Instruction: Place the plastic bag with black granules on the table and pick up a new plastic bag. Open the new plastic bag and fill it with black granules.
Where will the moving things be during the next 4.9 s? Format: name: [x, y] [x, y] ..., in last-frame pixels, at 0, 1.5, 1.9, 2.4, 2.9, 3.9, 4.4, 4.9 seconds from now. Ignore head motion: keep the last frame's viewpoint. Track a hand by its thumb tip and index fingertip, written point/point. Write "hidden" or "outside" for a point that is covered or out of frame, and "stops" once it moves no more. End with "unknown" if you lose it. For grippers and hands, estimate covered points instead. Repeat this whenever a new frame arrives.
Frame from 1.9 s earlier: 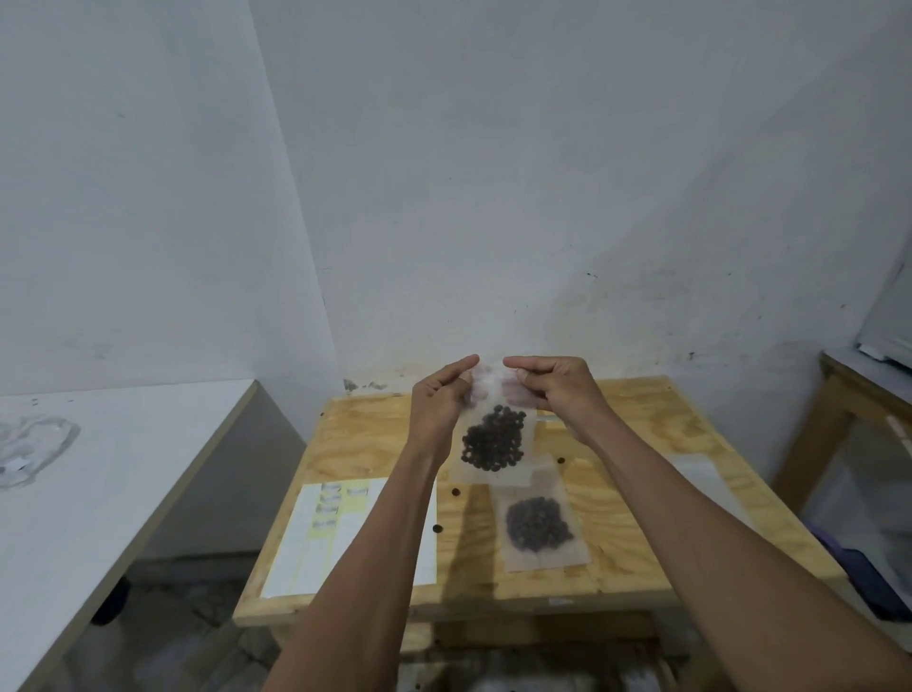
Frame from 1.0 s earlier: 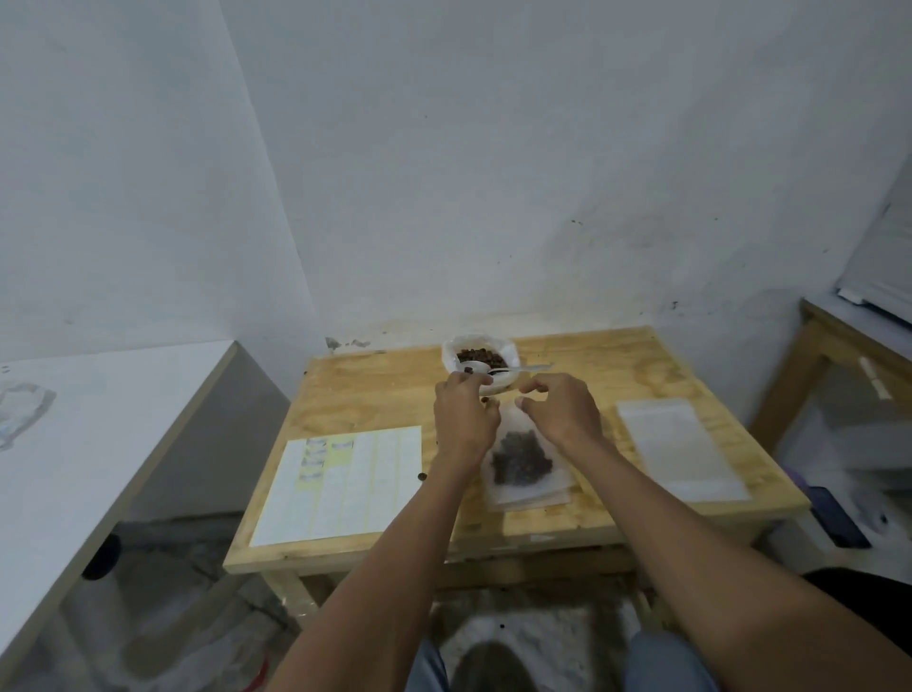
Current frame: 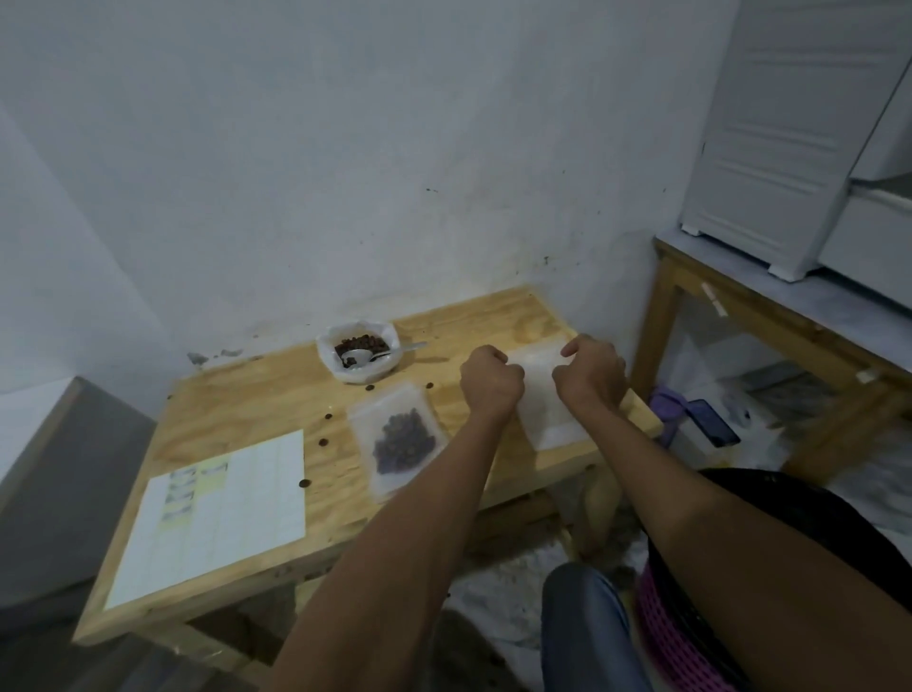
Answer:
translucent zip bag: [550, 394] [296, 358] [306, 341] [318, 371] [313, 346] [265, 364] [265, 374] [298, 373]
left hand: [512, 372]/[504, 363] [321, 311]/[327, 298] [324, 319]/[329, 303] [325, 336]/[333, 313] [326, 319]/[332, 296] [347, 353]/[294, 299] [331, 364]/[288, 328] [349, 343]/[320, 327]
right hand: [566, 366]/[567, 355] [338, 312]/[345, 292] [344, 311]/[337, 302] [363, 327]/[341, 311] [369, 304]/[344, 289] [361, 304]/[357, 301] [393, 349]/[385, 348] [404, 342]/[398, 339]

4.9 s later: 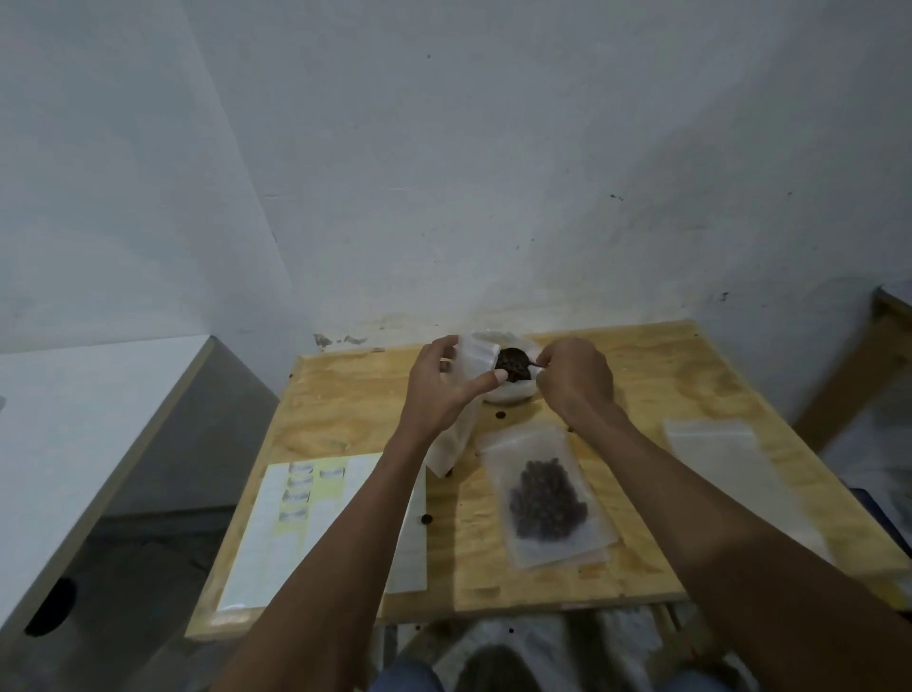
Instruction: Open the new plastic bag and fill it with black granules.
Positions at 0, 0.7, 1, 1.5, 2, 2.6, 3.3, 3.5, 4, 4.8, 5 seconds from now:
translucent zip bag: [457, 407] [453, 391] [462, 390] [470, 392] [468, 390] [468, 396] [478, 402] [478, 402] [471, 402] [447, 388] [457, 388]
metal spoon: [530, 367] [523, 352] [512, 358] [524, 363] [526, 360] [528, 342] [532, 386] [531, 386] [535, 352] [518, 376] [510, 380]
left hand: [501, 369]/[461, 337] [502, 410]/[455, 347] [508, 398]/[467, 343] [523, 399]/[475, 339] [514, 406]/[471, 342] [515, 406]/[467, 350] [529, 403]/[482, 347] [528, 403]/[482, 346] [519, 407]/[473, 350] [494, 374]/[435, 319] [502, 367]/[437, 316]
right hand: [550, 371]/[541, 365] [548, 361]/[569, 360] [536, 354]/[539, 358] [541, 372]/[532, 366] [539, 364]/[553, 368] [568, 344]/[551, 354] [543, 385]/[549, 397] [537, 384]/[555, 397] [566, 358]/[585, 359] [527, 345]/[524, 343] [484, 343]/[495, 343]

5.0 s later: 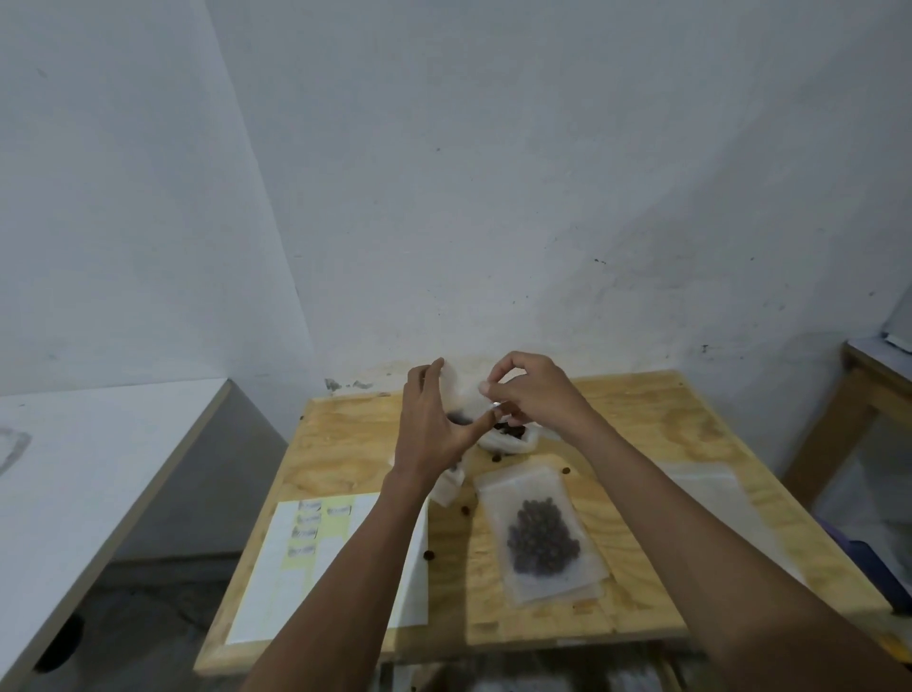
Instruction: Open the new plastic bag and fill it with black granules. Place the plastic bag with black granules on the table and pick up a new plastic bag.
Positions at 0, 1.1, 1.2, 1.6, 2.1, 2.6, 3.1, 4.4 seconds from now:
translucent zip bag: [459, 428] [498, 419] [499, 423] [495, 421] [505, 447] [538, 517] stops
translucent zip bag: [730, 517] [730, 517] [730, 517] [730, 517] [730, 517] [730, 517] [730, 517] [685, 448]
left hand: [500, 410]/[441, 363] [476, 359]/[469, 352] [477, 362]/[470, 355] [460, 380]/[466, 369] [464, 396]/[479, 387] [500, 484]/[495, 472] [558, 450]/[560, 447] [624, 400]/[618, 378]
right hand: [484, 388]/[493, 388] [492, 355]/[493, 348] [492, 359]/[492, 352] [513, 373]/[498, 354] [516, 394]/[506, 377] [532, 481]/[534, 466] [587, 442]/[590, 443] [726, 379]/[729, 404]

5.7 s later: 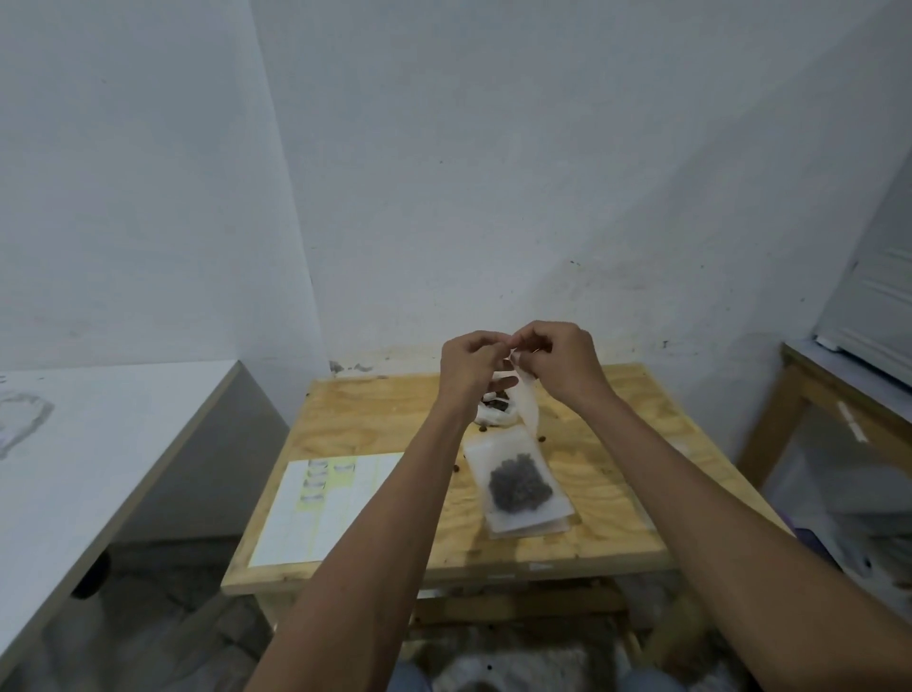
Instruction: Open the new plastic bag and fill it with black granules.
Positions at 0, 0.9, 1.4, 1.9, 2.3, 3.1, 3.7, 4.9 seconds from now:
translucent zip bag: [522, 394] [500, 392] [486, 360] [467, 384] [450, 397] [472, 397] [479, 386] [459, 400]
metal spoon: [499, 405] [499, 405] [499, 405] [499, 405] [499, 405] [524, 374] [514, 394] [517, 363]
left hand: [501, 356]/[514, 351] [487, 371]/[499, 352] [509, 382]/[494, 328] [505, 400]/[464, 332] [494, 411]/[451, 352] [506, 386]/[474, 354] [509, 363]/[479, 345] [495, 385]/[456, 355]
right hand: [521, 358]/[513, 349] [533, 368]/[514, 352] [517, 344]/[495, 322] [483, 351]/[479, 356] [492, 357]/[493, 366] [548, 388]/[536, 384] [530, 400]/[521, 409] [552, 379]/[540, 387]

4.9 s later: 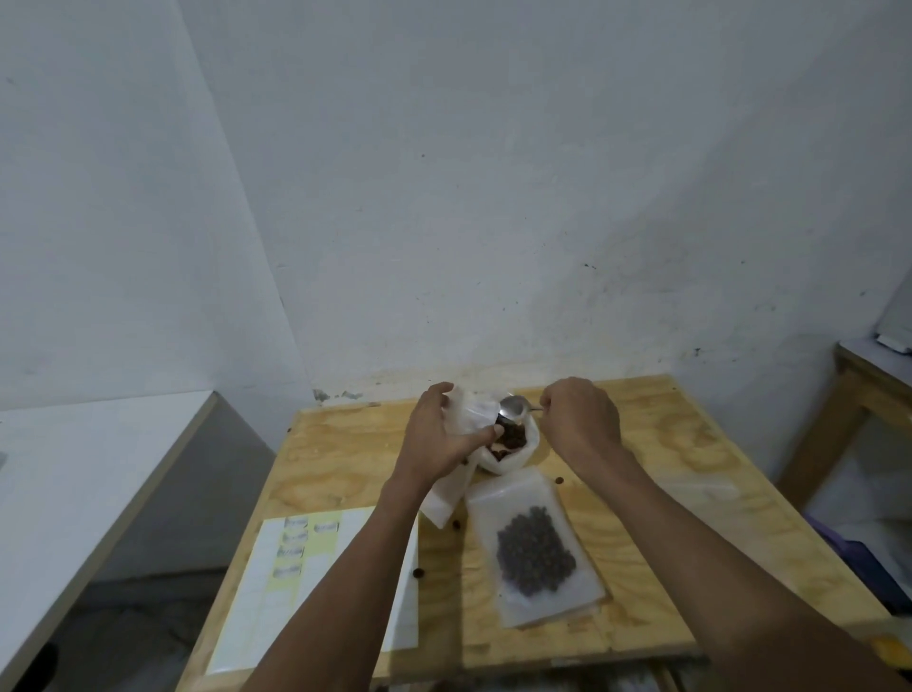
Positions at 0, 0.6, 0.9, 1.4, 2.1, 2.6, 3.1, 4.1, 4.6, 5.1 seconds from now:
translucent zip bag: [456, 454] [471, 439] [459, 451] [460, 452] [476, 447] [468, 450] [449, 446] [481, 424] [510, 470] [507, 474]
metal spoon: [526, 408] [521, 428] [533, 417] [516, 398] [528, 443] [531, 405] [524, 410] [528, 454] stops
left hand: [501, 426]/[453, 385] [502, 396]/[469, 378] [504, 432]/[458, 385] [511, 447]/[462, 388] [521, 431]/[476, 378] [511, 452]/[465, 390] [491, 436]/[439, 377] [473, 377]/[436, 346] [488, 377]/[478, 372] [480, 382]/[479, 374]
right hand: [569, 413]/[555, 423] [543, 432]/[546, 445] [557, 423]/[562, 426] [562, 402]/[546, 416] [538, 444]/[549, 455] [562, 413]/[575, 414] [565, 417]/[553, 438] [513, 370]/[516, 362] [500, 372]/[503, 366] [514, 376]/[507, 363]

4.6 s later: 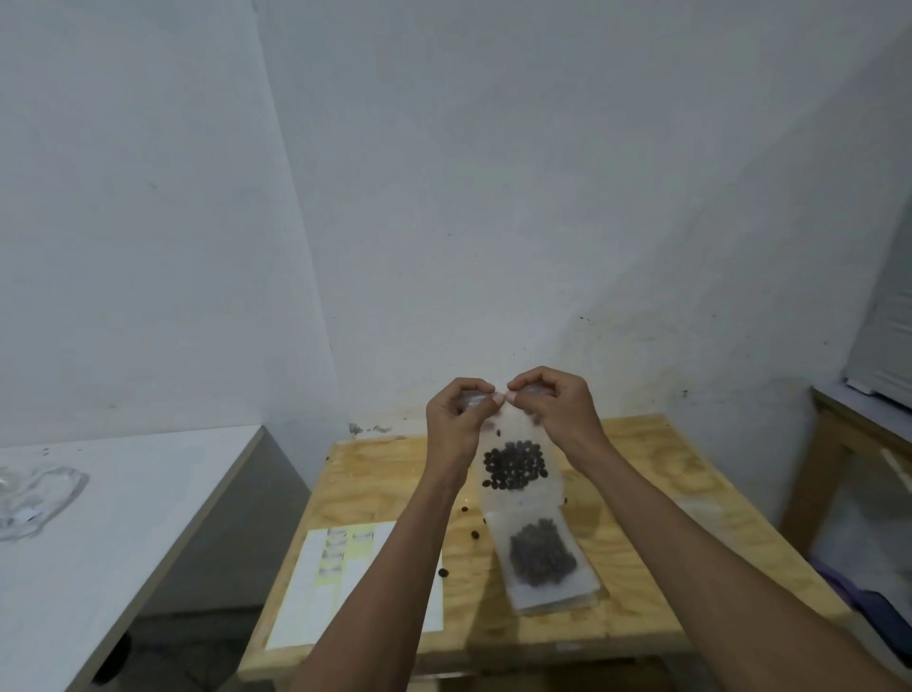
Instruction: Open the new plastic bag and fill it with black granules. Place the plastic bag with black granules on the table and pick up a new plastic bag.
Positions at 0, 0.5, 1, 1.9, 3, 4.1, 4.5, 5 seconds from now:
translucent zip bag: [517, 459] [515, 463] [514, 481] [544, 546] [536, 544] stops
translucent zip bag: [705, 515] [705, 515] [705, 515] [705, 515] [687, 512] [501, 412] [493, 401] [499, 414]
left hand: [500, 399]/[493, 396] [494, 403]/[494, 397] [475, 434]/[496, 419] [527, 490]/[521, 479] [638, 485]/[651, 472] [506, 373]/[489, 377] [487, 385]/[479, 369] [500, 396]/[502, 390]
right hand: [510, 395]/[512, 390] [521, 399]/[515, 388] [525, 426]/[517, 412] [530, 499]/[537, 487] [717, 497]/[723, 486] [506, 395]/[517, 374] [486, 393]/[503, 373] [508, 392]/[499, 386]

